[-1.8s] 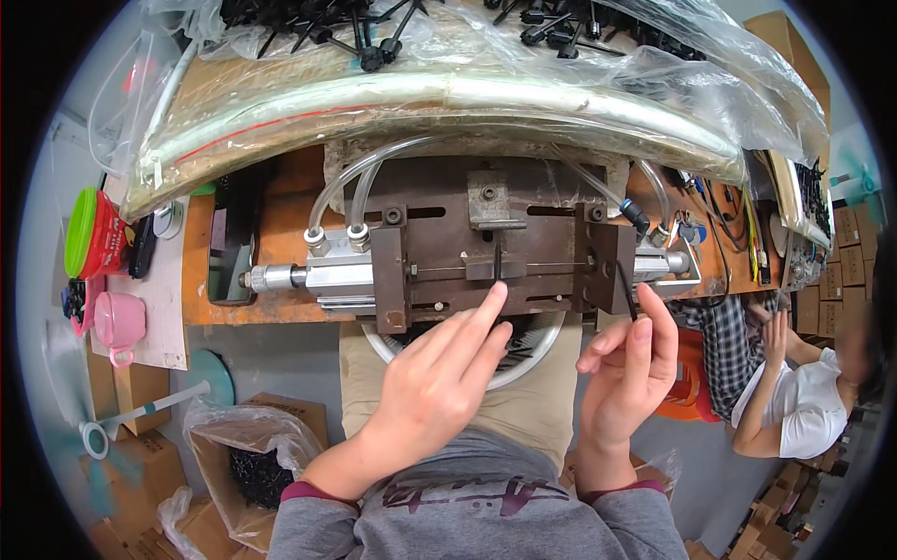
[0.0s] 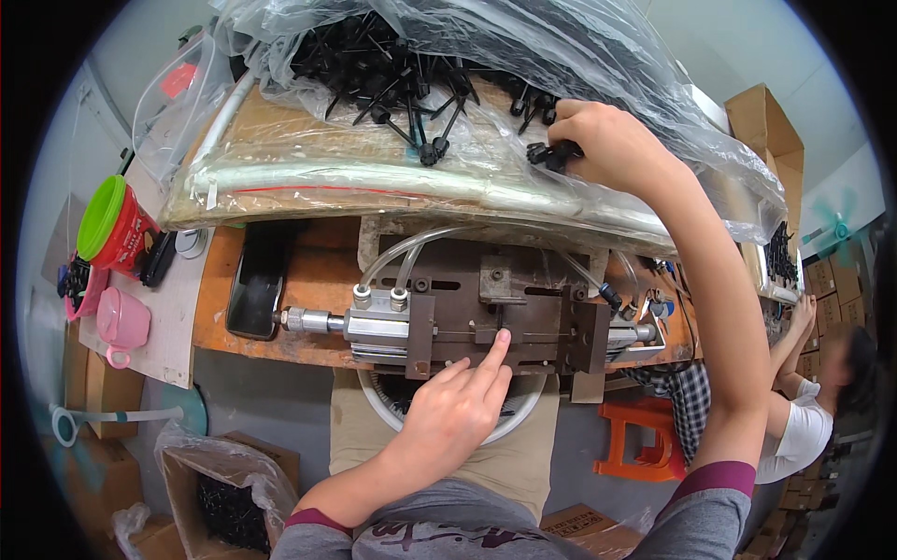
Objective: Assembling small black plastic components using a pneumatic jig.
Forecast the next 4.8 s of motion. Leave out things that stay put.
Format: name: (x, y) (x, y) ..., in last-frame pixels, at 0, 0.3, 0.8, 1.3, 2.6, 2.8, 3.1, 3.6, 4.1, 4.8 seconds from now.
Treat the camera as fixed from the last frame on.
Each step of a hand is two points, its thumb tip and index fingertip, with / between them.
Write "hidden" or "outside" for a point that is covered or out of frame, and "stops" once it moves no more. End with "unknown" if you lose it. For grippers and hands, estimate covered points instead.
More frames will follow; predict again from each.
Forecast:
bunch of black plastic pins: (556, 153) (589, 97) (637, 187) (636, 327) (590, 412) (600, 418) (583, 421) (580, 424) (584, 411) (584, 396)
left hand: (492, 393)/(497, 373) (488, 393)/(495, 374) (520, 436)/(515, 379) (495, 434)/(505, 411) (488, 412)/(504, 384) (489, 400)/(499, 374) (498, 411)/(505, 381) (494, 417)/(503, 389) (488, 399)/(496, 375) (489, 404)/(501, 379)
right hand: (577, 160)/(561, 144) (566, 122)/(574, 106) (605, 192)/(599, 182) (592, 326)/(606, 318) (560, 383)/(579, 372) (569, 394)/(606, 393) (561, 401)/(583, 397) (566, 395)/(574, 379) (559, 402)/(585, 399) (563, 389)/(576, 376)

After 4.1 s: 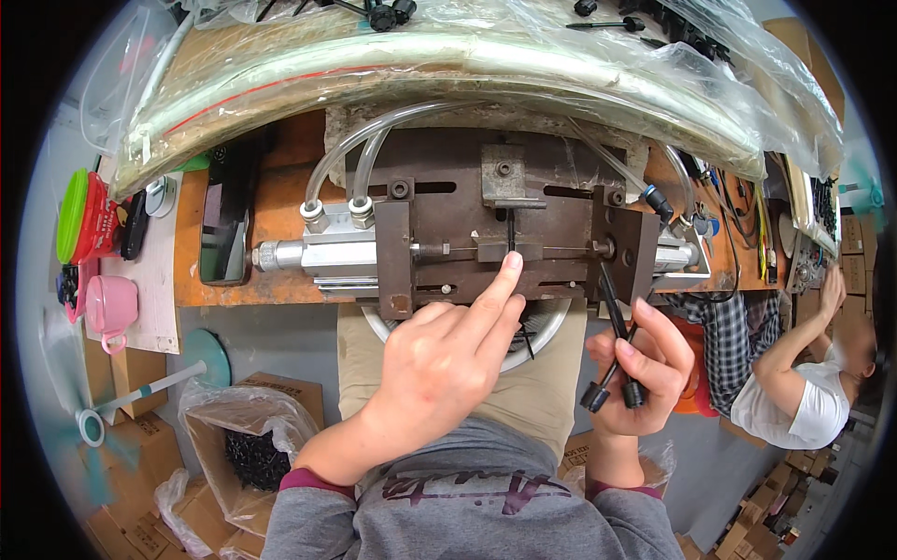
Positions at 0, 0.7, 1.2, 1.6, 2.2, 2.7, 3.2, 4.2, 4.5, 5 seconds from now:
bunch of black plastic pins: (619, 357) (620, 338) (591, 347) hidden hidden hidden hidden hidden hidden hidden
black plastic pin: hidden hidden hidden (520, 269) (509, 238) (510, 235) hidden hidden hidden hidden
black plastic pin: hidden hidden hidden (658, 289) (659, 320) (570, 273) (508, 273) hidden hidden hidden
black plastic pin: hidden hidden hidden hidden hidden hidden hidden (497, 376) (500, 402) (504, 404)
left hand: (498, 333)/(507, 303) (500, 340)/(513, 310) (529, 372)/(540, 331) (498, 326)/(503, 305) (497, 332)/(506, 307) (498, 331)/(505, 306) (446, 386)/(449, 369) (501, 376)/(508, 377) (500, 411)/(515, 420) (494, 417)/(516, 423)
right hand: (587, 340)/(622, 344) (594, 324)/(612, 312) (571, 343)/(585, 339) (606, 344)/(646, 293) (592, 344)/(638, 333) (548, 337)/(565, 311) (521, 327)/(519, 306) (544, 351)/(546, 334) (519, 365)/(501, 360) (527, 369)/(515, 365)

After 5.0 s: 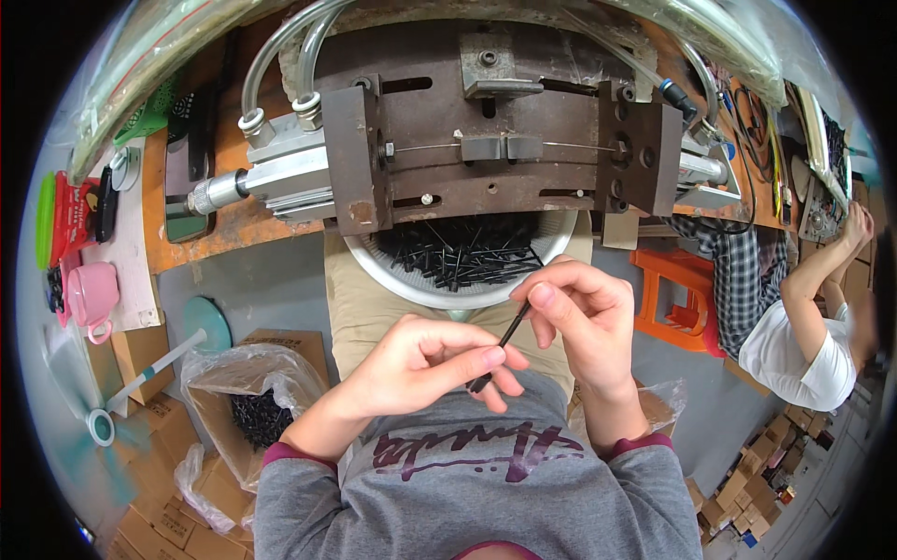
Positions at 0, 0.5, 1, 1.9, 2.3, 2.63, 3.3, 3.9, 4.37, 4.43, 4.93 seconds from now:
black plastic pin: (506, 337) (137, 207) hidden hidden hidden hidden hidden hidden hidden hidden hidden
black plastic pin: hidden hidden hidden hidden hidden hidden (222, 337) (516, 311) (514, 315) stops
left hand: (495, 354)/(521, 359) (522, 402)/(507, 404) unknown
right hand: (531, 294)/(516, 290) (697, 233)/(675, 245) (691, 240)/(653, 237) (524, 306)/(511, 301) (538, 299)/(525, 296) (547, 292)/(533, 291) (526, 247)/(501, 242) (566, 241)/(522, 257) (551, 265)/(513, 268) (549, 266)/(511, 269) (553, 261)/(513, 285)

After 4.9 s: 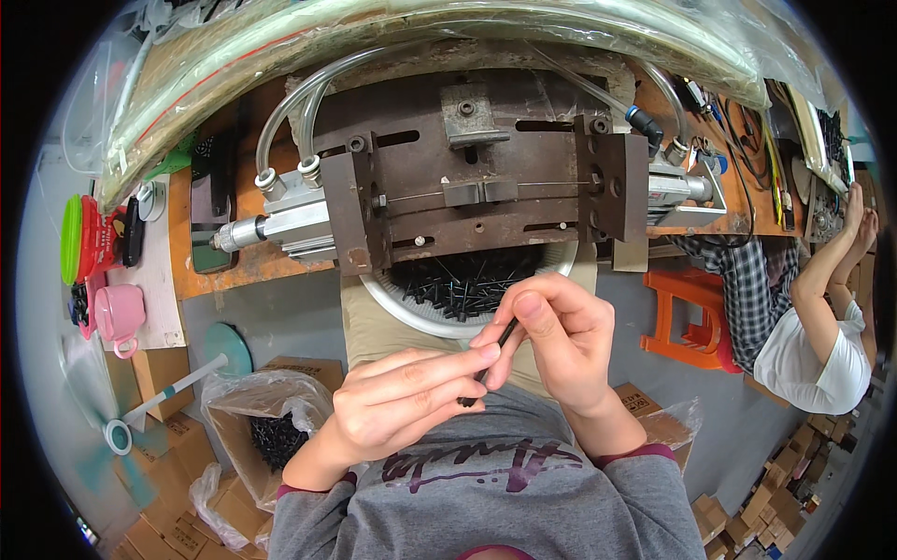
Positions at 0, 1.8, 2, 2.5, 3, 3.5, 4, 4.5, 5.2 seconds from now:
black plastic pin: (499, 344) (488, 176) (494, 169) hidden hidden hidden hidden hidden hidden
left hand: (472, 408)/(475, 379) (485, 276)/(488, 252) (496, 270)/(495, 250) (477, 357)/(484, 332) (453, 306)/(445, 277) (456, 325)/(454, 289) (451, 331)/(453, 320) (458, 338)/(457, 334) (464, 353)/(470, 329)
right hand: (530, 292)/(498, 315) (744, 432)/(735, 469) outside unknown

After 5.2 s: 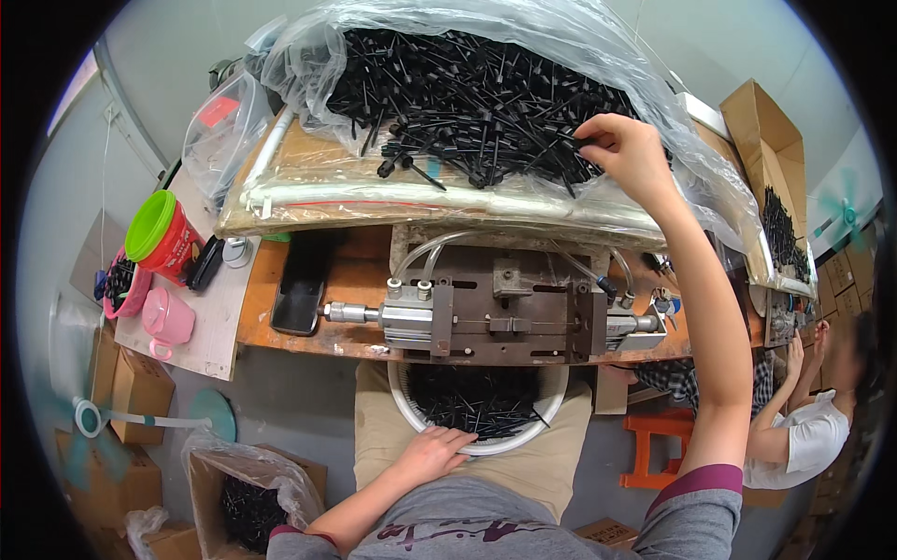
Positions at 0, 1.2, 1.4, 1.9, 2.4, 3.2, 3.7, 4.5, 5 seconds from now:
black plastic pin: hidden (515, 344) (511, 322) (510, 317) hidden hidden hidden hidden hidden
black plastic pin: hidden (582, 344) (592, 362) (584, 370) (516, 330) (512, 312) (515, 341) hidden hidden
bunch of black plastic pins: hidden hidden hidden hidden hidden (602, 133) (652, 110) (614, 304) (627, 367)
black plastic pin: hidden hidden hidden hidden hidden hidden hidden (514, 340) (510, 316)
left hand: (466, 457)/(474, 438) (511, 419)/(511, 383) (512, 386)/(513, 365) (508, 382)/(509, 363) (512, 394)/(515, 367) (512, 381)/(509, 364) (523, 410)/(517, 390) (512, 407)/(518, 376) (505, 386)/(507, 362)
right hand: (587, 152)/(582, 134) (591, 351)/(589, 321) (600, 365)/(611, 350) (588, 355)/(591, 355) (581, 243)/(592, 216) (582, 149)/(584, 136) (645, 108)/(634, 104) (617, 300)/(611, 290) (617, 348)/(626, 341)

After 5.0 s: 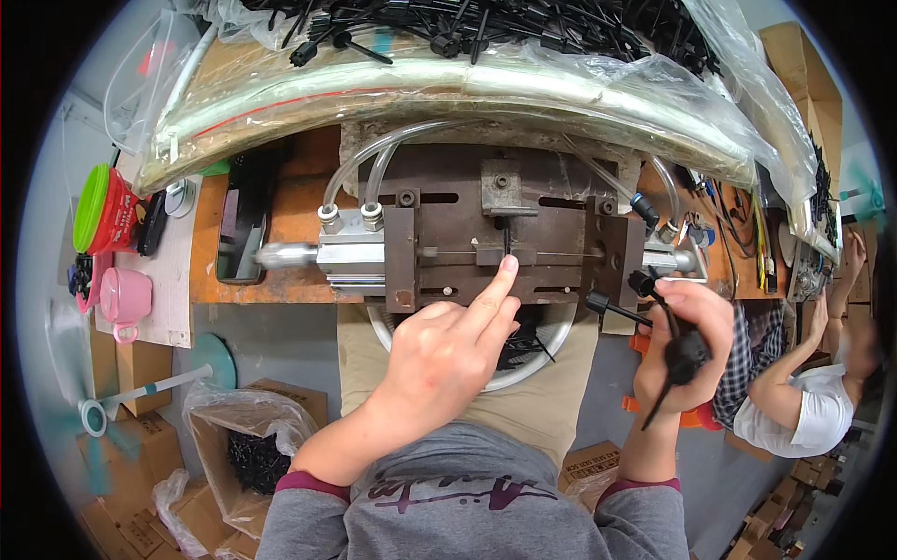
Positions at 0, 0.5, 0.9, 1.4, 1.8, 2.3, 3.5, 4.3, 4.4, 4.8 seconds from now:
bunch of black plastic pins: (666, 336) (643, 341) (638, 330) (653, 303) (630, 329) (616, 329) hidden hidden hidden hidden
black plastic pin: hidden (527, 313) (507, 240) (504, 278) hidden hidden hidden hidden hidden hidden
black plastic pin: hidden hidden hidden (540, 409) (508, 242) (506, 276) hidden hidden hidden hidden
black plastic pin: hidden hidden hidden hidden hidden hidden (506, 251) (511, 270) hidden hidden
black plastic pin: hidden hidden hidden hidden hidden hidden (661, 410) (591, 361) (542, 311) (507, 238)
left hand: (499, 335)/(503, 306) (509, 396)/(520, 363) (495, 333)/(503, 305) (522, 428)/(536, 395) (498, 328)/(506, 305) (532, 435)/(556, 408) (500, 343)/(509, 313) (516, 427)/(541, 395) (510, 387)/(525, 363) (507, 326)/(508, 303)
right hand: (655, 304)/(671, 300) (631, 306)/(643, 295) (628, 317)/(628, 307) (653, 297)/(638, 283) (658, 309)/(621, 318) (636, 309)/(604, 321) (636, 359)/(597, 354) (559, 374)/(507, 305) (556, 387)/(566, 291) (566, 368)/(573, 338)

